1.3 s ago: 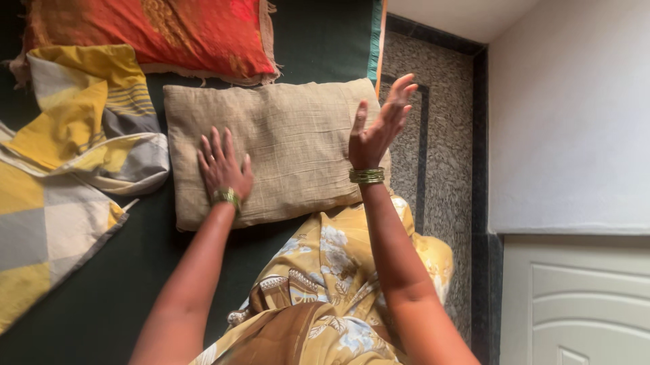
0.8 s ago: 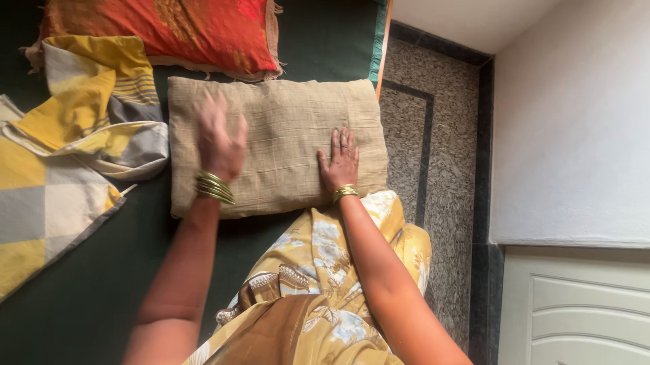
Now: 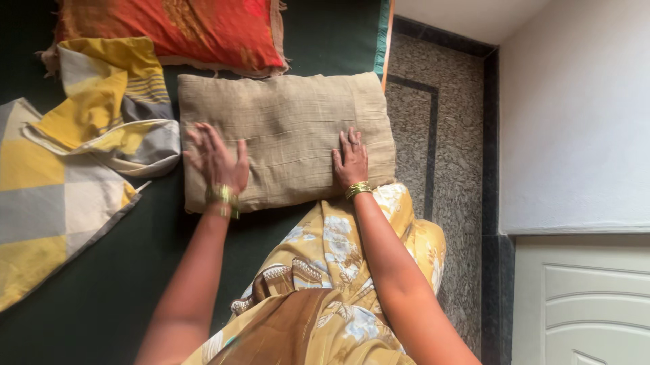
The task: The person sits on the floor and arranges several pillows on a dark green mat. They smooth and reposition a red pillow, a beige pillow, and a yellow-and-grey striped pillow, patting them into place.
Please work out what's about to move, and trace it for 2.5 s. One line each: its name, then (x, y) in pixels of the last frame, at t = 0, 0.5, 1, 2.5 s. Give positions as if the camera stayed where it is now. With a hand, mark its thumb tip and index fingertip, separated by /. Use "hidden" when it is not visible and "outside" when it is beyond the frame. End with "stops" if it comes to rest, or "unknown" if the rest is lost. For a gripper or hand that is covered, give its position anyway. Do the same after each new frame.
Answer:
left hand: (243, 142)/(203, 123) (240, 134)/(200, 122) (325, 142)/(300, 116) (303, 76)/(272, 52)
right hand: (334, 150)/(342, 131) (334, 149)/(341, 131) (336, 148)/(343, 132) (345, 142)/(349, 126)

